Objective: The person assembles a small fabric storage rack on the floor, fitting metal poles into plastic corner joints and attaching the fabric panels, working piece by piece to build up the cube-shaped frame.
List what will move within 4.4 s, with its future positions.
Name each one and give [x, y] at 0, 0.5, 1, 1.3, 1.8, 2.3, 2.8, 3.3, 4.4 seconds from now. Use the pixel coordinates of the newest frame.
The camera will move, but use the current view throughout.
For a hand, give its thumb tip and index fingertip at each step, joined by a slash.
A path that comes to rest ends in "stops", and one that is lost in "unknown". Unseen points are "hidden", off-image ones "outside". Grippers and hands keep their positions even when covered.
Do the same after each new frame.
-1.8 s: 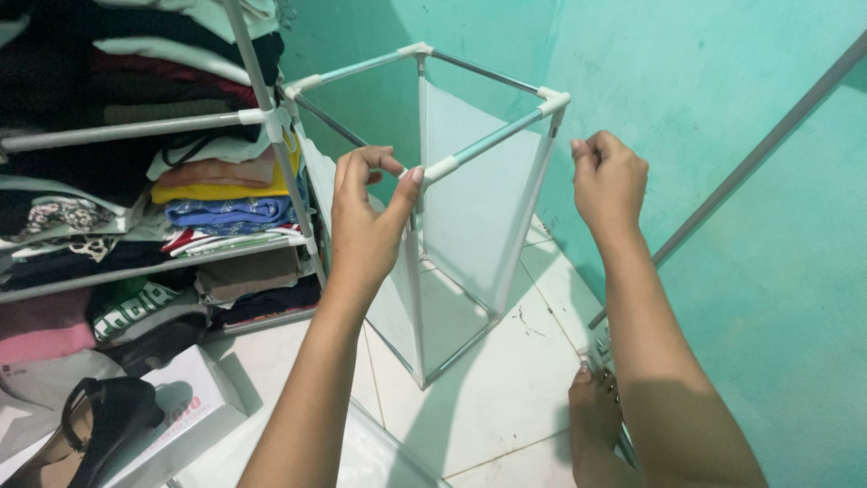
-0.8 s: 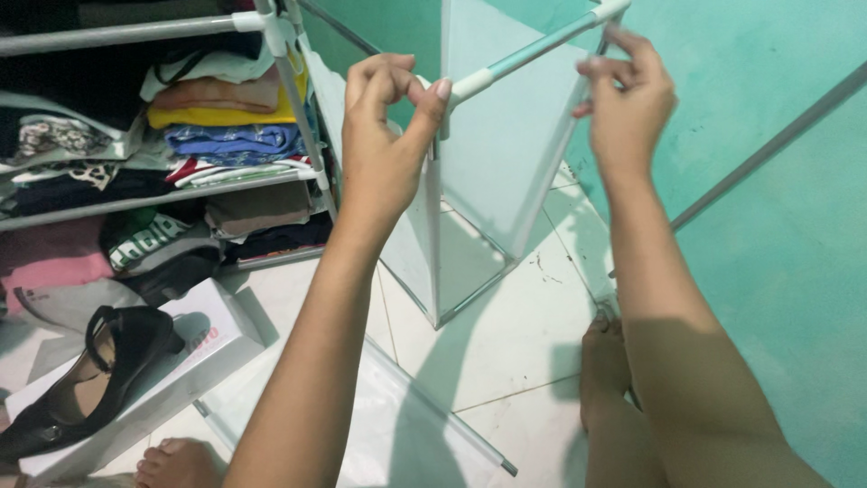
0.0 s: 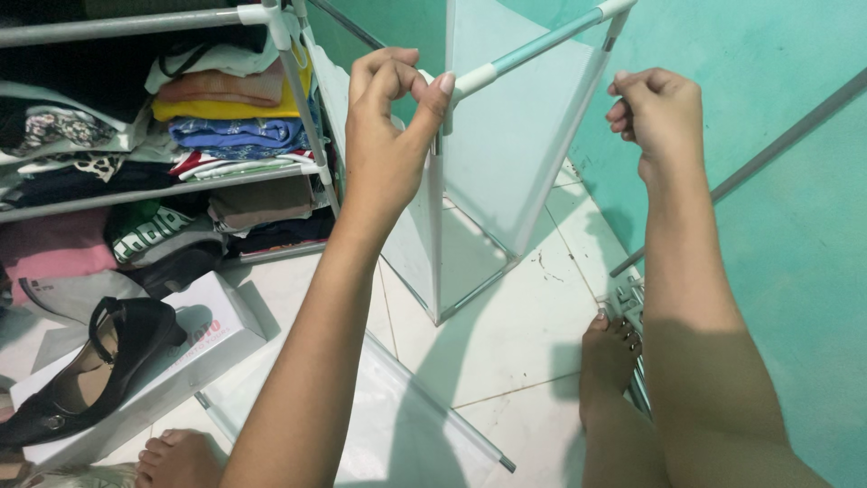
left hand: [450, 83]/[426, 107] [449, 86]/[425, 107] [442, 98]/[424, 113] [443, 99]/[427, 115] [441, 99]/[425, 116] [443, 100]/[427, 117] [416, 88]/[431, 106] [387, 140]/[385, 108] [485, 148]/[480, 139]
right hand: [620, 76]/[615, 92] [525, 48]/[507, 90] [578, 47]/[584, 84] [649, 108]/[655, 99] [642, 87]/[648, 55] [548, 72]/[538, 35] [619, 90]/[627, 63] [545, 85]/[539, 74] [486, 93]/[471, 72]

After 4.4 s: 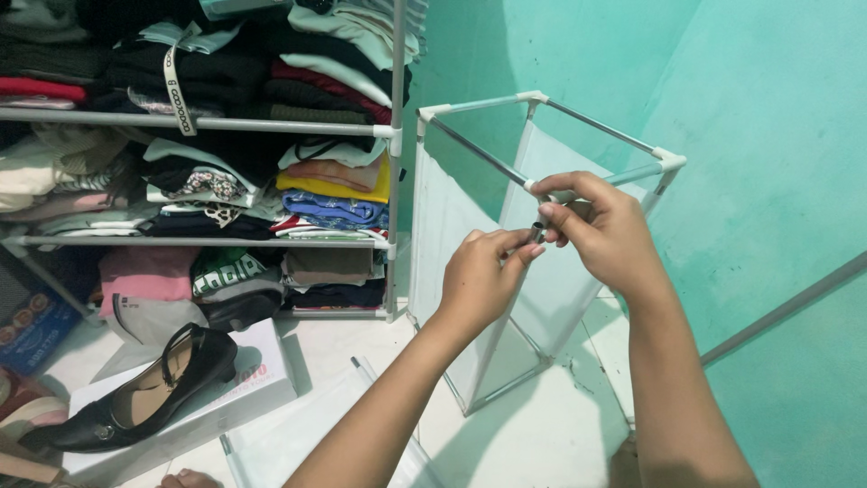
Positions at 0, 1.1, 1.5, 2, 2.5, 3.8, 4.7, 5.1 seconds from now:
left hand: [539, 251]/[534, 244] [545, 242]/[538, 238] [552, 243]/[543, 235] [528, 251]/[522, 217] [467, 214]/[460, 247] [482, 216]/[483, 192] [540, 250]/[495, 180] [538, 253]/[495, 182]
right hand: [547, 208]/[537, 191] [565, 185]/[553, 181] [569, 185]/[557, 189] [562, 192]/[555, 199] [672, 246]/[679, 263] [499, 213]/[518, 174] [506, 116]/[535, 164] [517, 109]/[544, 153]

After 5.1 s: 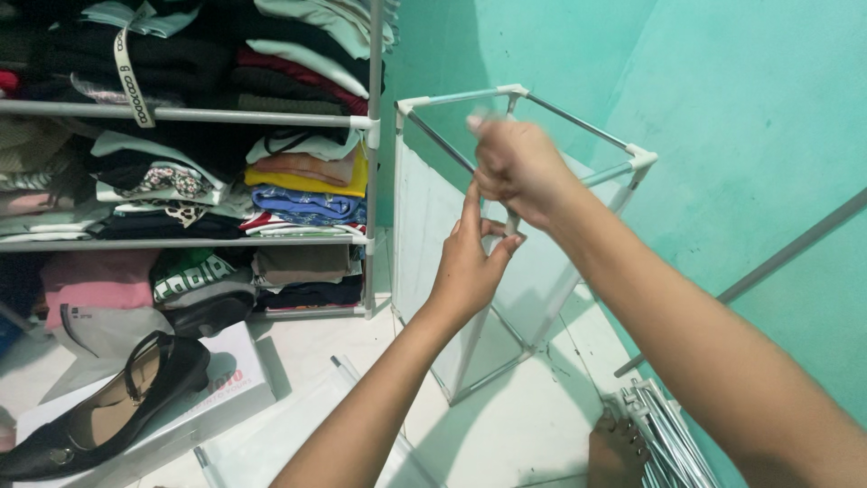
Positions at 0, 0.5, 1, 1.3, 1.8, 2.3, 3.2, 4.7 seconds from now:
metal pole rack frame with white fabric panels: [497, 241] [498, 240] [499, 242] [520, 256] [498, 242] [509, 246] [510, 244] [522, 250]
left hand: [517, 242]/[473, 174] [524, 244]/[480, 172] [522, 253]/[479, 178] [503, 250]/[481, 174] [419, 204]/[413, 195] [503, 243]/[502, 232] [553, 282]/[543, 273] [533, 306]/[537, 301]
right hand: [496, 100]/[523, 143] [543, 65]/[566, 117] [530, 131]/[539, 148] [649, 147]/[645, 142] [601, 191]/[601, 192] [567, 148]/[561, 170] [580, 85]/[624, 144] [519, 208]/[545, 203]

